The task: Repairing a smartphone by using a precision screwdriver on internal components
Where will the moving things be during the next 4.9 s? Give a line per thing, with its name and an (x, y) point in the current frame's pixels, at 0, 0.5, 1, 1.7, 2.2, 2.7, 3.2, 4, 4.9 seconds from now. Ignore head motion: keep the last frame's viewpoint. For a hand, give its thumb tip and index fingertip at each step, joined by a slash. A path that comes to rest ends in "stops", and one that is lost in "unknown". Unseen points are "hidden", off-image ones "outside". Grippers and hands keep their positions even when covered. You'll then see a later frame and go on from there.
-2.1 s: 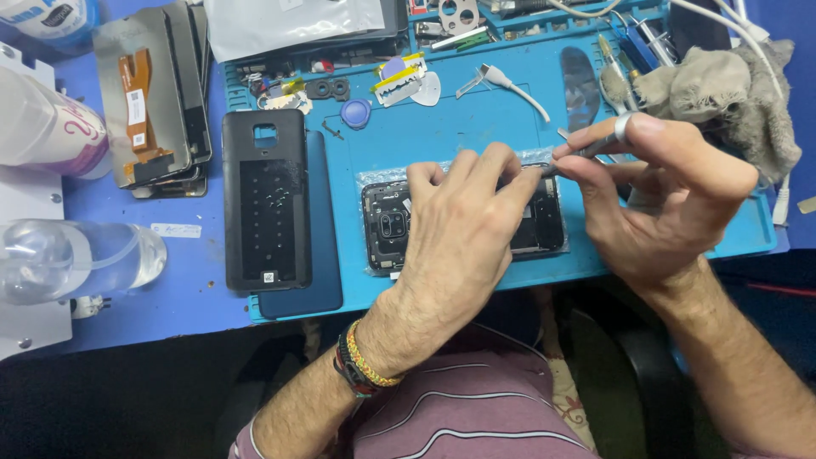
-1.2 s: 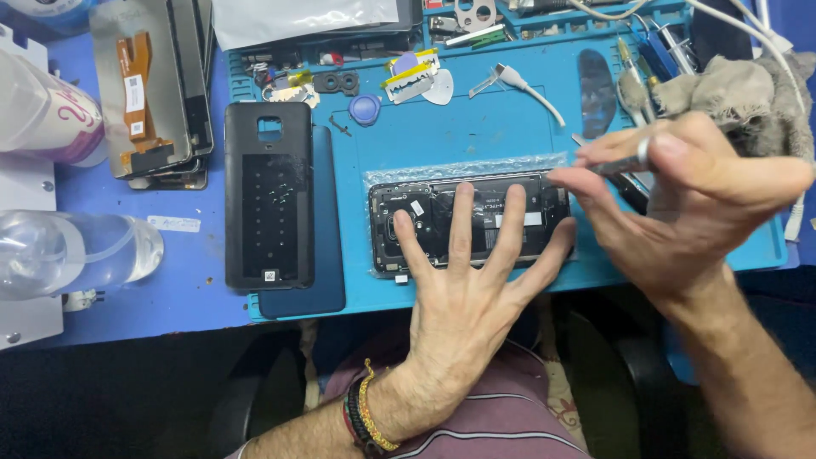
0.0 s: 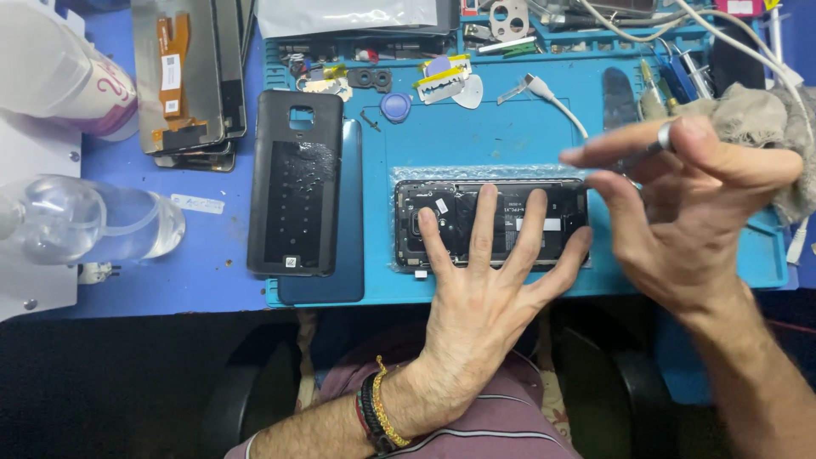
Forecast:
black precision screwdriver: (629, 159) (626, 164) (646, 170) (651, 172) (674, 160) (729, 191) (735, 197) (734, 194) (643, 163)
left hand: (545, 265)/(588, 231) (542, 267)/(581, 231) (275, 198)/(277, 206) (278, 190)/(296, 208) (309, 176)/(317, 205) (561, 230)/(561, 227) (574, 219)/(573, 221) (583, 213)/(579, 219) (528, 208)/(569, 194)
right hand: (582, 174)/(685, 156) (589, 160)/(672, 124) (671, 157)/(629, 148) (667, 153)/(660, 128) (665, 145)/(676, 131) (682, 192)/(801, 193) (694, 195)/(735, 171) (671, 163)/(702, 190) (624, 162)/(732, 156)

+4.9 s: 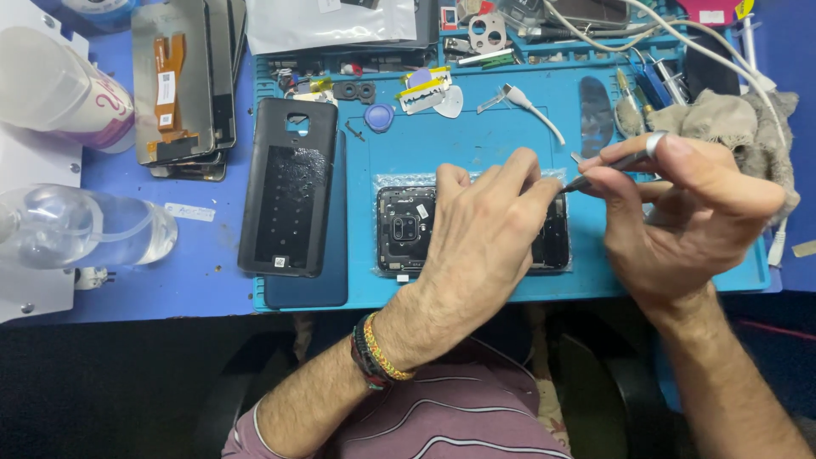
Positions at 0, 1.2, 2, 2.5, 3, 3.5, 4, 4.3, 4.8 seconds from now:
black precision screwdriver: (609, 168) (607, 157) (601, 171) (618, 165) (651, 164) (632, 189) (657, 182) (687, 200) (684, 197)
left hand: (508, 213)/(546, 200) (513, 263)/(564, 229) (517, 271)/(565, 233) (522, 272)/(560, 234) (425, 265)/(411, 255) (259, 180)/(277, 197) (327, 168)/(325, 188) (528, 232)/(522, 237) (530, 228)/(528, 237)
right hand: (595, 168)/(688, 160) (573, 175)/(668, 132) (556, 170)/(641, 134) (581, 162)/(604, 160) (684, 165)/(647, 139) (673, 158)/(652, 129) (656, 155)/(660, 156) (680, 189)/(781, 158) (663, 188)/outside

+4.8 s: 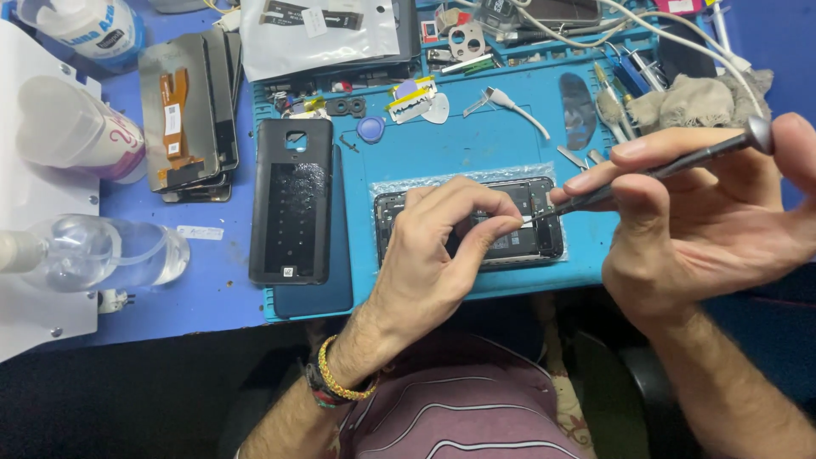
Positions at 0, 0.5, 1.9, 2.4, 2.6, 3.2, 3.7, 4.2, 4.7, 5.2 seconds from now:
black precision screwdriver: (648, 176) (658, 175) (619, 243) (610, 246) (602, 236) (599, 240) (620, 250) (623, 246) (623, 245) (603, 249)
left hand: (513, 220)/(513, 228) (517, 223)/(519, 231) (533, 249)/(550, 255) (550, 242)/(548, 256) (549, 242)/(548, 253) (518, 309)/(529, 236) (511, 256)/(533, 237) stops
right hand: (630, 170)/(777, 117) (642, 170)/(770, 106) (583, 239)/(603, 245) (588, 240)/(619, 234) (589, 235)/(589, 228) (599, 239)/(638, 207) (572, 246)/(604, 240) (574, 246)/(619, 230) (574, 243)/(605, 241) (565, 249)/(611, 245)

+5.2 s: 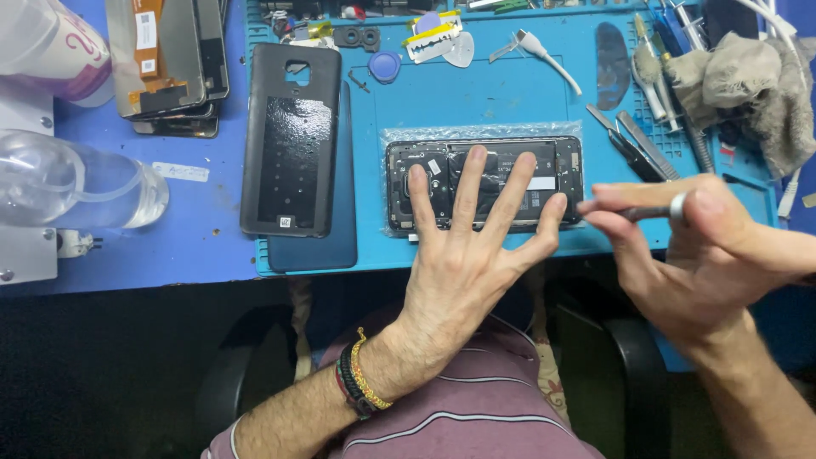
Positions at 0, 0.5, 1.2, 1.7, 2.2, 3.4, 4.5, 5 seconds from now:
black precision screwdriver: (637, 213) (655, 206) (657, 209) (658, 166) (656, 171) (675, 143) (654, 211) (641, 194)
left hand: (534, 223)/(559, 199) (532, 220)/(555, 200) (521, 225)/(551, 199) (309, 135)/(298, 145) (264, 143)/(292, 162) (542, 183)/(535, 187) (561, 199)/(559, 225) (556, 195)/(554, 222)
right hand: (592, 212)/(651, 209) (615, 198)/(637, 202) (618, 192)/(646, 199) (705, 138)/(695, 118) (696, 141)/(688, 128) (686, 131)/(689, 117) (612, 192)/(628, 218) (641, 190)/(695, 173)

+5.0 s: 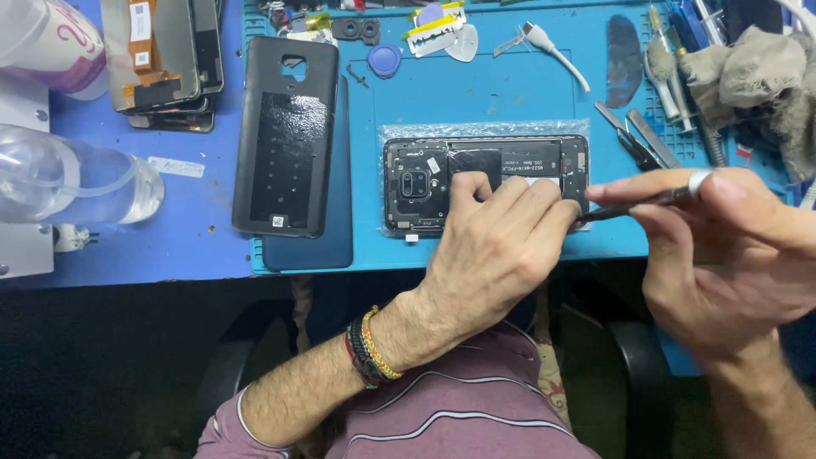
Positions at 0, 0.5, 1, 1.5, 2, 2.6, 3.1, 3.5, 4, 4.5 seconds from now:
black precision screwdriver: (644, 201) (649, 218) (661, 232) (646, 213) (630, 208) (632, 204) (629, 210) (642, 222) (642, 219) (682, 185)
left hand: (555, 200)/(553, 228) (553, 207)/(557, 219) (519, 245)/(569, 204) (483, 230)/(565, 201) (485, 231)/(564, 203) (479, 227)/(564, 201) (492, 229)/(566, 203) (482, 230)/(564, 202) (472, 231)/(565, 203) (486, 260)/(551, 207)
right hand: (645, 197)/(702, 181) (631, 233)/(700, 194) (603, 216)/(648, 217) (604, 217)/(652, 201) (608, 214)/(620, 195) (604, 201)/(630, 199) (607, 214)/(625, 199) (584, 215)/(618, 220) (603, 203)/(628, 220) (707, 170)/(702, 154)

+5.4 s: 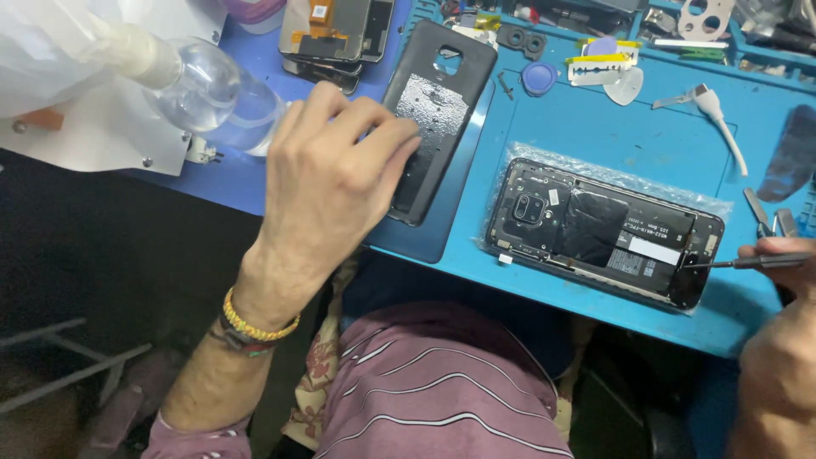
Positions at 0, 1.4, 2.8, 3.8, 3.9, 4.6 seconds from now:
black precision screwdriver: (759, 261) (708, 163) (619, 248) (587, 265) (598, 254) (605, 268)
left hand: (415, 131)/(403, 134) (540, 199)/(529, 203) (529, 234)/(542, 243) (640, 292)/(675, 250) (636, 289)/(669, 246) (624, 294)/(663, 241)
right hand: outside/(768, 249) (674, 154)/(733, 146) (564, 236)/(686, 253) (563, 284)/(651, 265) (581, 267)/(646, 241) (549, 272)/(614, 256)

